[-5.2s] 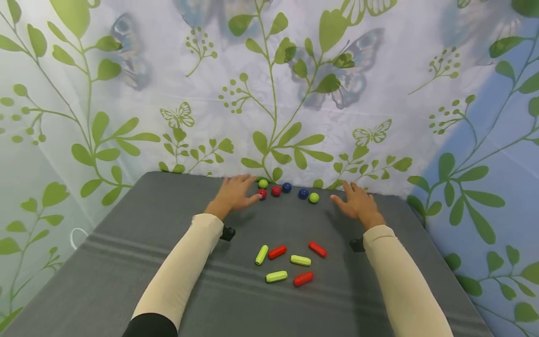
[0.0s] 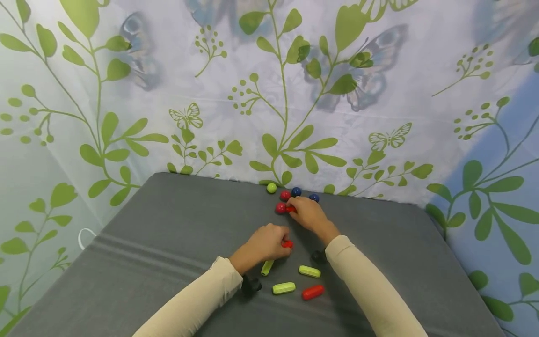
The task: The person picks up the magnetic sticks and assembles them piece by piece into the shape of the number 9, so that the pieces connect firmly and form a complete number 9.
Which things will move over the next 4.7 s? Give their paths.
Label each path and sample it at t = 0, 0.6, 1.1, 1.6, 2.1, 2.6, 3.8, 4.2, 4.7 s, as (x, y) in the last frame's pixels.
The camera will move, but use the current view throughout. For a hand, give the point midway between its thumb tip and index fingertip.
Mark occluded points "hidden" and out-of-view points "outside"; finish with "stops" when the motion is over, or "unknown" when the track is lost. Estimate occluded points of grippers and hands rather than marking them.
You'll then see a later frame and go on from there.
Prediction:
red magnetic stick: (286, 245) (279, 223) (280, 221) stops
lime green magnetic ball: (271, 188) (271, 188) (271, 188) (271, 188) (272, 187) (271, 192) (273, 228) (278, 229) (281, 230)
left hand: (290, 249) (283, 221) (284, 220) (270, 202) (278, 187) (277, 194) (279, 231) (285, 232) (285, 233)

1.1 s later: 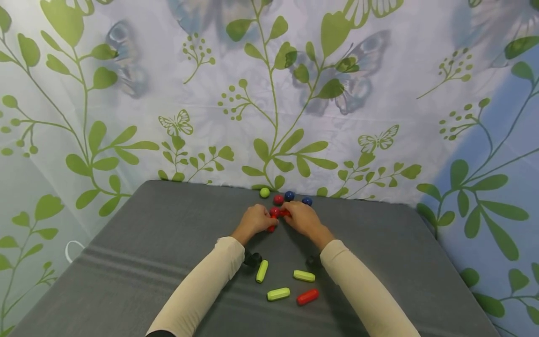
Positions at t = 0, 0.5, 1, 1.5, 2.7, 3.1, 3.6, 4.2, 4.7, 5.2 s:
lime green magnetic ball: (264, 193) (264, 193) (265, 191) (263, 196) (266, 232) (271, 233) stops
lime green magnetic stick: (304, 275) (304, 275) (304, 275) (304, 275) (304, 275) (304, 275) (304, 275) (303, 275) (304, 268) (294, 237)
left hand: (276, 224) (262, 207) (270, 191) (269, 198) (272, 235) (278, 236) stops
right hand: (286, 215) (281, 214) (279, 215) (279, 214) (280, 213) (280, 213) (282, 215) (305, 278) (306, 273) (297, 241)

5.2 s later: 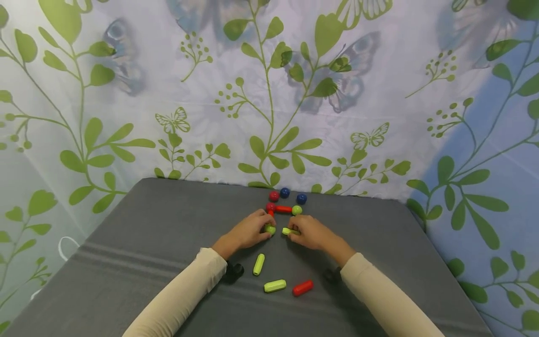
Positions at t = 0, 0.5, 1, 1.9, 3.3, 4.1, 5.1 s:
red magnetic stick: (302, 287) (302, 287) (302, 287) (302, 287) (305, 267) (299, 221) (297, 222)
left hand: (276, 232) (277, 232) (277, 232) (277, 232) (294, 213) (293, 212) (290, 228)
right hand: (293, 235) (290, 233) (287, 234) (290, 245) (309, 273) (304, 227) (305, 201)

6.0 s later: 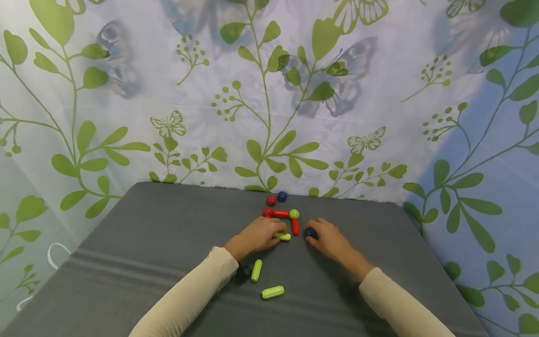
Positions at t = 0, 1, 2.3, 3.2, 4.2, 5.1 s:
blue magnetic ball: (310, 233) (297, 240) (293, 237) stops
lime green magnetic stick: (273, 292) (273, 292) (273, 292) (270, 295) (293, 262) (294, 250)
right hand: (309, 235) (294, 243) (292, 225) (274, 306) (296, 266) (299, 252)

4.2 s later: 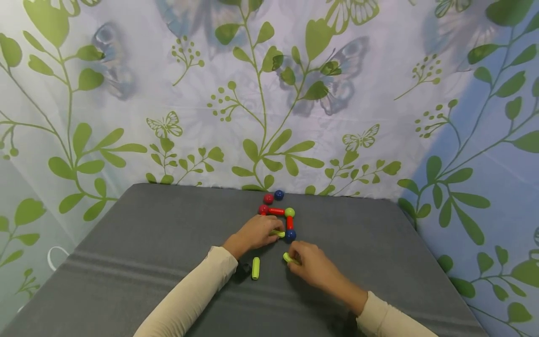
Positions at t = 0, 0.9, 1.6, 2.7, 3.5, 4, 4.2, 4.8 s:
lime green magnetic stick: (291, 259) (291, 247) stops
blue magnetic ball: (279, 195) (279, 195) (279, 195) (285, 194) (297, 250) (290, 269) stops
right hand: (293, 263) (296, 249) (291, 214) (288, 198) (297, 254) (292, 275) (291, 271) (292, 270)

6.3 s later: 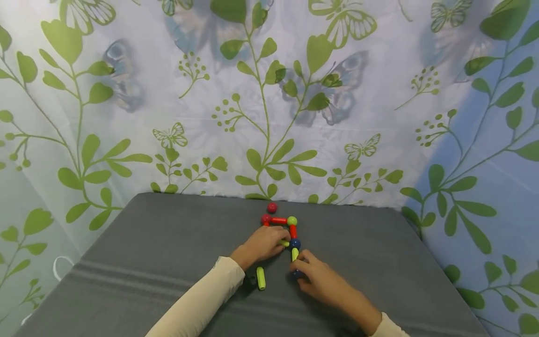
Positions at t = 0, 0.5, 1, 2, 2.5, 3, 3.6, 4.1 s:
red magnetic ball: (271, 208) (271, 208) (271, 208) (272, 207) (271, 209) (283, 234) (277, 260) (278, 261)
left hand: (290, 245) (291, 247) (292, 248) (281, 251) (279, 248) (276, 247) (272, 249) (264, 278)
right hand: (298, 279) (299, 281) (288, 227) (275, 210) (274, 211) (283, 239) (278, 266) (292, 272)

